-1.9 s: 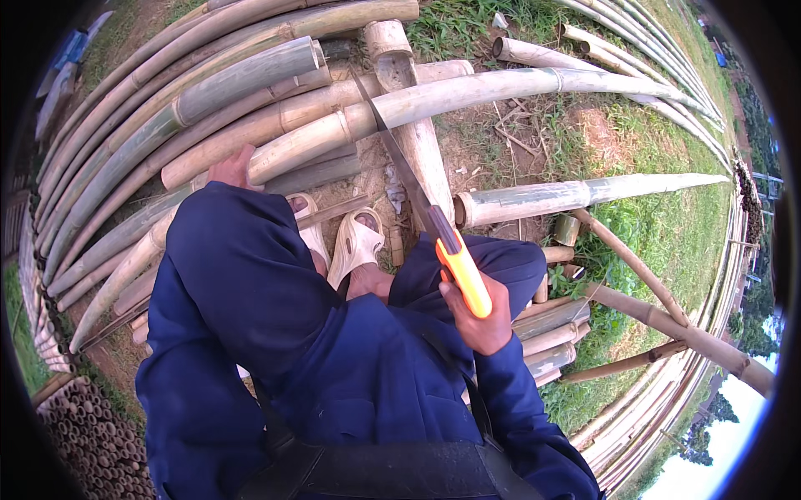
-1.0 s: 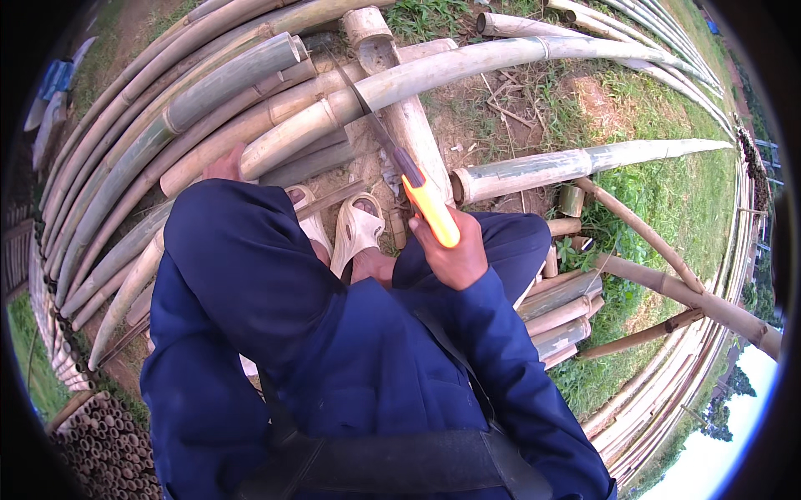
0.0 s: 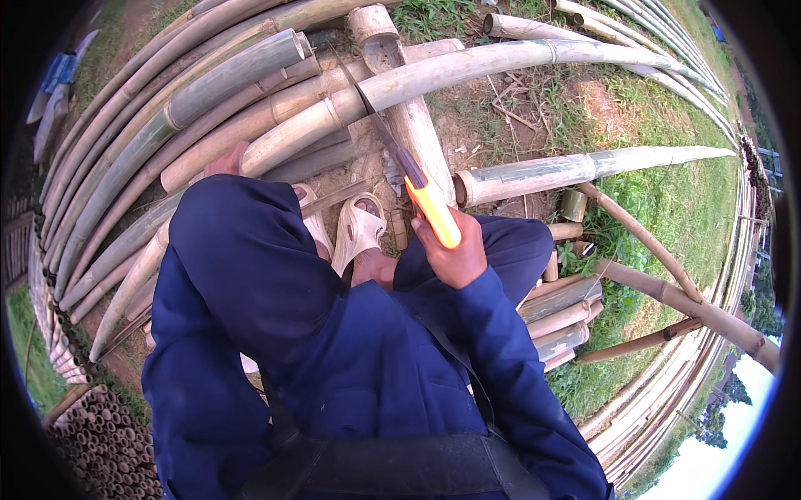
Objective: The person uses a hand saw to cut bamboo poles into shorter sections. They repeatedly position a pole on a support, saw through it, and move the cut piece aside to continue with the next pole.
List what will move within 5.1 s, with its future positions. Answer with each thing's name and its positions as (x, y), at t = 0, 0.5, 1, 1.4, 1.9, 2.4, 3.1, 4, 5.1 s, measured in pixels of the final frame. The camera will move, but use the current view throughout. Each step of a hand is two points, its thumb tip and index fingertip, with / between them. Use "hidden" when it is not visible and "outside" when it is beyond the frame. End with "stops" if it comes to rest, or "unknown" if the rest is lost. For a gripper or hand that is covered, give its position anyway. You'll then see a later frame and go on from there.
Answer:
hand saw with orange handle: (399, 155) (394, 146) (402, 168) (389, 136) (388, 134) (400, 160) (425, 210) (428, 215) (390, 151)
right hand: (418, 224)/(423, 216) (410, 214)/(414, 210) (422, 239)/(423, 228) (403, 206)/(409, 202) (400, 207)/(406, 200) (418, 233)/(421, 223) (444, 285)/(445, 266) (447, 292)/(449, 268) (408, 225)/(412, 217)

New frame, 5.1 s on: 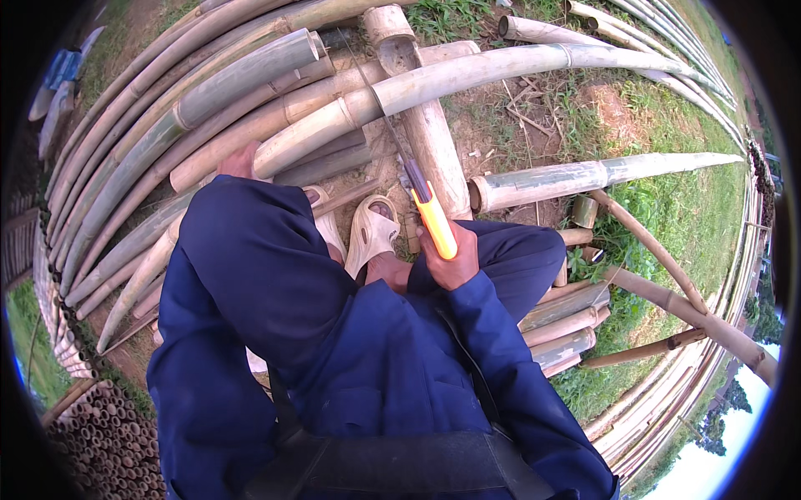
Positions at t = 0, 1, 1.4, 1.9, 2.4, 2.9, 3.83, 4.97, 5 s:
hand saw with orange handle: (407, 162) (430, 204) (440, 216) (541, 147) (506, 157) stops
pale bamboo section: (264, 160) (262, 164) (263, 163) (273, 155) (218, 224) (221, 202) (190, 154) (162, 81) (162, 81)
left hand: (267, 180)/(258, 146) (263, 182)/(255, 149) (264, 184)/(255, 151) (265, 173)/(262, 145) (271, 182)/(269, 159) (255, 174)/(231, 145) (118, 193)/(138, 181) (196, 192)/(178, 179) (195, 186)/(180, 172)
right hand: (422, 232)/(425, 224) (446, 267)/(447, 251) (457, 292)/(460, 282) (503, 176)/(518, 176) (408, 184)/(420, 132) (378, 136)/(350, 101) (469, 106)/(459, 60) (435, 39)/(432, 17) (450, 49)/(449, 28)

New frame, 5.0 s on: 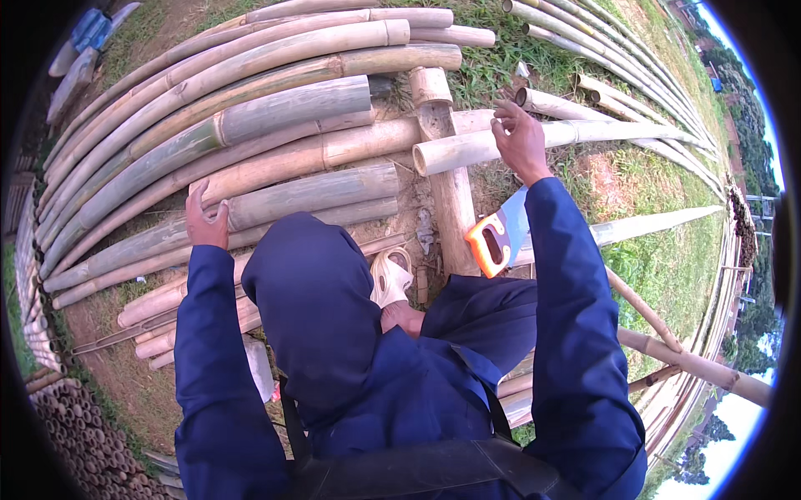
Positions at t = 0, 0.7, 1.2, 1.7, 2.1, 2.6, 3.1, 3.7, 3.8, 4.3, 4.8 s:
long green bamboo pole: (569, 131) (589, 138) (576, 131) (570, 144) (553, 131) (501, 155) (532, 179) (515, 169) (503, 158) (434, 142) (356, 175)
left hand: (222, 197)/(209, 178) (486, 143)/(478, 116) (494, 147)/(499, 117) (463, 171)/(456, 132) (191, 236)/(201, 190) (131, 250)/(137, 214) (356, 233)/(358, 184) (327, 224)/(324, 178) (296, 215)/(292, 170) (165, 252)/(155, 218) (179, 258)/(155, 246)
right hand: (493, 122)/(494, 102) (512, 301)/(527, 289) (513, 291)/(523, 284) (514, 302)/(525, 293) (516, 305)/(526, 295) (518, 298)/(528, 286) (516, 300)/(527, 288) (520, 308)/(529, 298) (520, 306)/(528, 296) (507, 297)/(517, 280) (380, 247)/(376, 233)

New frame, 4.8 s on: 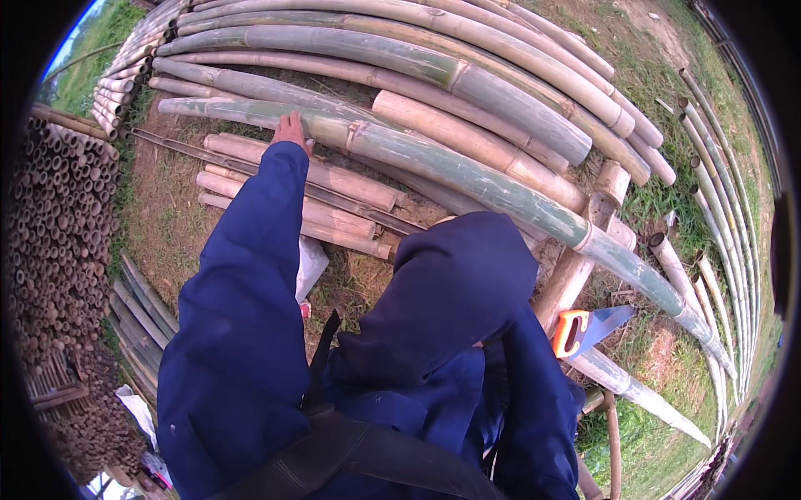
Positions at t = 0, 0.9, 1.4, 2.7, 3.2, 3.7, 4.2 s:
long green bamboo pole: (526, 204) (573, 232) (538, 206) (602, 230) stops
thin tan bamboo stick: (325, 196) (315, 195) (289, 183) (346, 163) (365, 135) (369, 117) (371, 111)
left hand: (309, 142)/(296, 115) (530, 235)/(543, 198) (483, 201)/(498, 170) (296, 136)/(288, 146) (303, 109)/(298, 114) (300, 97)/(302, 97) (304, 95)/(299, 100)
right hand: (485, 270)/(488, 256) (481, 277)/(486, 255) (475, 279)/(478, 267) (544, 260)/(551, 254) (559, 238)/(570, 230) (567, 222)/(588, 211) (574, 217)/(594, 204)

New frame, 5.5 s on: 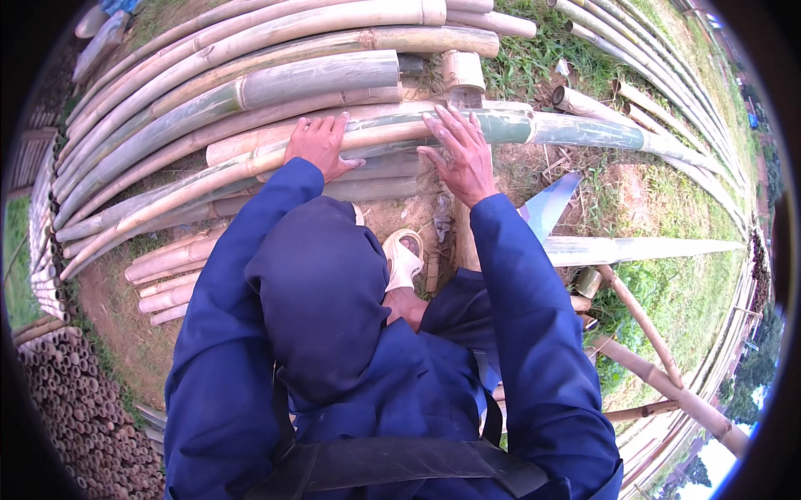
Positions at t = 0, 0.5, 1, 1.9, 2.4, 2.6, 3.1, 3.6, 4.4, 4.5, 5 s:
hand saw with orange handle: (543, 212) (529, 215) (581, 243) (469, 190) (468, 167) (468, 212) (467, 231) (467, 156) (463, 147) (464, 167) (468, 176)
thin tan bamboo stick: (257, 164) (270, 155) (272, 157) (271, 157) (272, 154) (268, 155) (269, 154) (272, 174) (374, 192) stops
left hand: (358, 166)/(342, 113) (355, 163)/(344, 106) (348, 160)/(342, 106) (341, 160)/(338, 107) (340, 160)/(340, 108) (337, 161)/(338, 110) (336, 161)/(337, 112) (350, 170)/(342, 103) (383, 147)/(388, 101) stops
right hand: (420, 146)/(427, 119) (486, 241)/(500, 230) (561, 306)/(562, 305) (488, 255)/(492, 253) (485, 234)/(486, 237) (480, 275)/(484, 264) (478, 291)/(483, 278) (481, 223)/(481, 220) (478, 206)/(480, 210) (480, 227)/(481, 227) (484, 241)/(485, 239)

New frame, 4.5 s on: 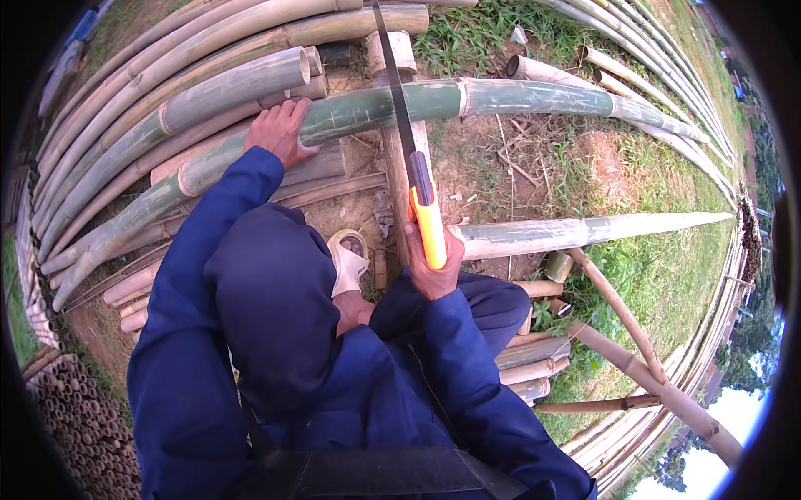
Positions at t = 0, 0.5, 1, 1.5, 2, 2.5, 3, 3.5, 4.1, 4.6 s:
hand saw with orange handle: (412, 152) (418, 166) (419, 196) (418, 199) (424, 216) (412, 153) (428, 238) (432, 242) (415, 154) (419, 173)
left hand: (309, 148)/(306, 101) (312, 150)/(307, 105) (308, 152)/(304, 108) (308, 151)/(303, 106) (309, 146)/(303, 102) (324, 139)/(304, 104) (324, 118)/(295, 109) (329, 120)/(296, 115) (328, 110)/(297, 109) (329, 108)/(297, 111)
right hand: (408, 226)/(411, 225) (413, 241)/(416, 238) (413, 267)/(416, 262) (410, 275)/(414, 267) (418, 285)/(421, 284) (407, 228)/(411, 226) (426, 309)/(429, 299) (427, 310)/(430, 303) (412, 229)/(418, 237) (413, 249)/(417, 249)

